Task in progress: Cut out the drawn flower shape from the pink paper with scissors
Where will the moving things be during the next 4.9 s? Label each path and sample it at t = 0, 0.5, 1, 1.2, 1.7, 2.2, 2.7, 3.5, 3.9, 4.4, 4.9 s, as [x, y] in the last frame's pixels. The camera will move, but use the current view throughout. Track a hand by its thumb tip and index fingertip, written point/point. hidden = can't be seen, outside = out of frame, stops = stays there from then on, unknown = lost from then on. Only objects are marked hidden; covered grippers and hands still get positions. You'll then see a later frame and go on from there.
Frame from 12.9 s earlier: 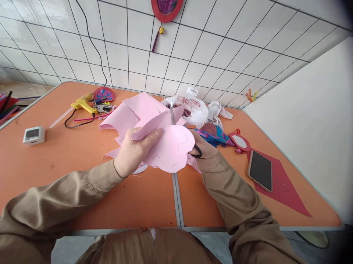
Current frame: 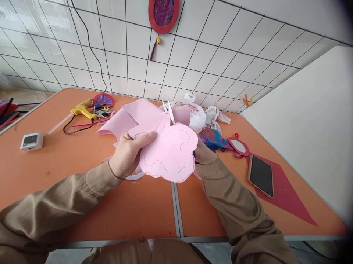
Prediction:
pink paper with drawn flower: [167, 149] [164, 148] [164, 147] [167, 147] [163, 148] [157, 148] [152, 147] [150, 149] [149, 149] [147, 151] [142, 151]
black-handled scissors: [174, 126] [174, 126] [173, 126] [174, 126] [174, 126] [173, 126] [174, 128] [174, 129] [173, 130] [173, 131] [171, 134]
left hand: [159, 131]/[159, 132] [156, 132]/[156, 132] [155, 132]/[154, 135] [156, 133]/[155, 136] [156, 132]/[155, 133] [153, 129]/[151, 128] [152, 127]/[148, 126] [152, 128]/[151, 126] [152, 128]/[151, 126] [151, 127]/[150, 124] [148, 128]/[147, 126]
right hand: [180, 147]/[167, 141] [184, 152]/[170, 144] [183, 153]/[169, 143] [181, 151]/[171, 144] [184, 155]/[169, 144] [176, 150]/[173, 146] [175, 148]/[172, 148] [176, 148]/[172, 148] [174, 148]/[171, 147] [175, 149]/[168, 145] [177, 152]/[174, 151]

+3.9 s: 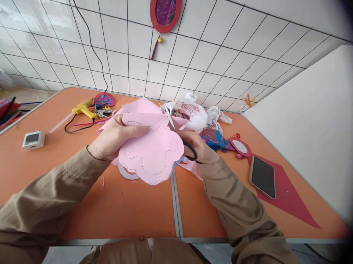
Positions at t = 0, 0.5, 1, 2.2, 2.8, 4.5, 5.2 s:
pink paper with drawn flower: [150, 149] [148, 150] [143, 150] [129, 150] [119, 134] [155, 129] [161, 140]
black-handled scissors: [174, 130] [174, 131] [172, 134] [169, 142] [153, 170] [146, 185] [146, 185]
left hand: [153, 128]/[152, 125] [152, 127]/[151, 124] [149, 128]/[148, 125] [141, 133]/[141, 131] [124, 112]/[123, 108] [151, 121]/[152, 130] [160, 146]/[158, 143]
right hand: [175, 147]/[172, 147] [176, 149]/[169, 145] [178, 152]/[175, 150] [178, 159]/[169, 153] [162, 174]/[158, 168] [168, 137]/[170, 142] [176, 134]/[178, 138]

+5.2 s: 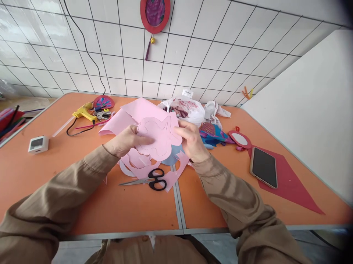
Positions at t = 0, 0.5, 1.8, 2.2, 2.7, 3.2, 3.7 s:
pink paper with drawn flower: [158, 136] [164, 122] [163, 145] [163, 144] [162, 144] [162, 144] [164, 137]
left hand: [157, 142]/[156, 140] [161, 139]/[157, 144] [161, 141]/[162, 142] [163, 140]/[164, 140] [165, 140]/[164, 139] [164, 140]/[163, 141] [161, 134]/[157, 141]
right hand: [172, 130]/[174, 133] [178, 123]/[180, 127] [168, 133]/[177, 141] [170, 130]/[181, 141] [170, 131]/[180, 141] [167, 131]/[180, 140] [175, 123]/[180, 133]

